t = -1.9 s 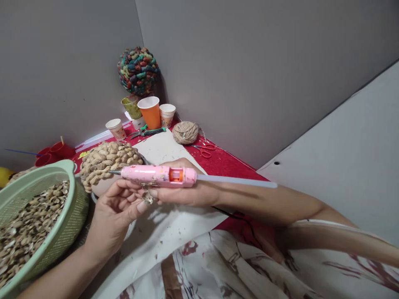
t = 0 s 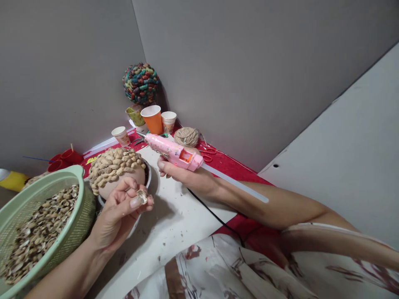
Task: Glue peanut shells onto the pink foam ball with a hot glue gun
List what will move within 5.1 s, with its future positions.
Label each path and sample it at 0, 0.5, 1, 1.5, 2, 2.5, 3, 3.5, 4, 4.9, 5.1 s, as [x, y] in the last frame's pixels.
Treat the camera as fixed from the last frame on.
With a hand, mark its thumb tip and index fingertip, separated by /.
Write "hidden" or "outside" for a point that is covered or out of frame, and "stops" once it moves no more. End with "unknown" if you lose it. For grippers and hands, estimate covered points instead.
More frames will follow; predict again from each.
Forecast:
pink hot glue gun: [172, 151] [163, 179] [164, 177] [164, 179] [176, 181] [171, 203] [167, 201] [166, 199] [166, 198] [164, 196] [164, 195]
peanut shell: [142, 197] [150, 200] [152, 200] [152, 201] [130, 194] [114, 184] [118, 183] [119, 182] [121, 183] [117, 184] [116, 184]
left hand: [142, 199]/[136, 190] [150, 202]/[145, 194] [149, 202]/[147, 191] [150, 203]/[147, 195] [127, 197]/[125, 188] [115, 190]/[102, 181] [118, 188]/[102, 178] [119, 188]/[104, 180] [121, 189]/[104, 181] [117, 189]/[98, 182] [116, 189]/[97, 182]
right hand: [156, 164]/[160, 167] [146, 194]/[150, 189] [148, 194]/[149, 189] [148, 195]/[149, 189] [155, 197]/[171, 194] [154, 228]/[165, 208] [151, 223]/[165, 205] [150, 219]/[167, 204] [149, 216]/[169, 202] [149, 211]/[170, 202] [148, 210]/[169, 201]

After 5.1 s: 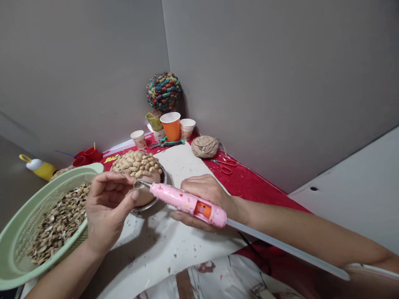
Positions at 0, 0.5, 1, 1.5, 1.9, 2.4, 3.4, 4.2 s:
left hand: [137, 190]/[121, 180] [135, 188]/[119, 180] [134, 187]/[117, 178] [139, 189]/[124, 179] [141, 191]/[127, 180] [138, 191]/[124, 181] [136, 192]/[118, 185] [136, 190]/[113, 187]
right hand: [168, 215]/[188, 209] [169, 214]/[190, 210] [169, 214]/[189, 212] [169, 218]/[189, 213] [168, 215]/[189, 212] [173, 217]/[194, 212] [173, 221]/[197, 216] [171, 218]/[192, 213]

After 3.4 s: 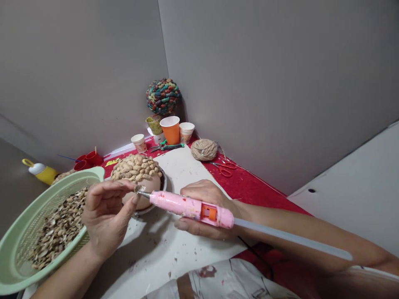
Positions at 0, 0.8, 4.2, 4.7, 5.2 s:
pink hot glue gun: [190, 208] [188, 206] [140, 148] stops
right hand: [173, 225]/[196, 219] [171, 222]/[192, 217] [134, 166]/[132, 160] [132, 167]/[142, 156] [128, 164]/[146, 156]

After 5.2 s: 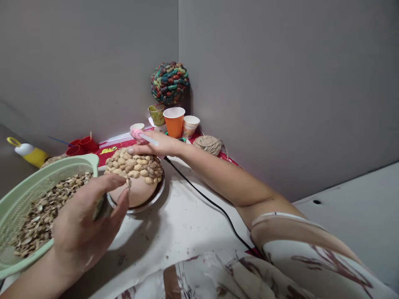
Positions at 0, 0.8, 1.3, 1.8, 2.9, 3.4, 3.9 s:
peanut shell: [128, 182] [143, 181] stops
left hand: [125, 191]/[120, 182] [139, 196]/[147, 190] [141, 198]/[146, 195] unknown

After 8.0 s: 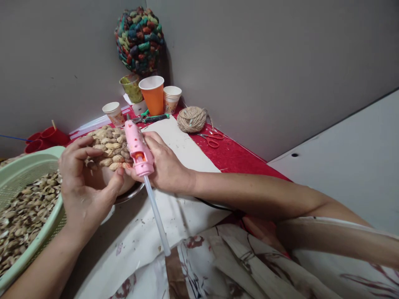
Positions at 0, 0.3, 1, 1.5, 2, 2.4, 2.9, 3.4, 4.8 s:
pink hot glue gun: [137, 147] [137, 146] [146, 142] [158, 180] [159, 180] [159, 181] [159, 183] [160, 184] [200, 78]
right hand: [129, 174]/[135, 151] [126, 174]/[134, 150] [131, 166]/[144, 153] [143, 203]/[159, 198] [143, 201]/[162, 198] [143, 203]/[163, 201] [143, 207]/[160, 202] [144, 207]/[164, 202] [173, 83]/[176, 120]

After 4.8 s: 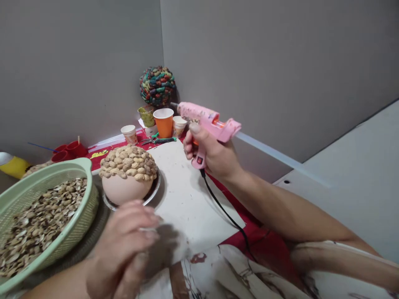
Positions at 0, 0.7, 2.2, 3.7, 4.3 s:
pink hot glue gun: [204, 121] [187, 138] [184, 143] [156, 141] [161, 124]
right hand: [187, 124]/[187, 145] [173, 140]/[175, 152] [170, 149]/[174, 157] [142, 147]/[148, 151] [146, 128]/[150, 138]

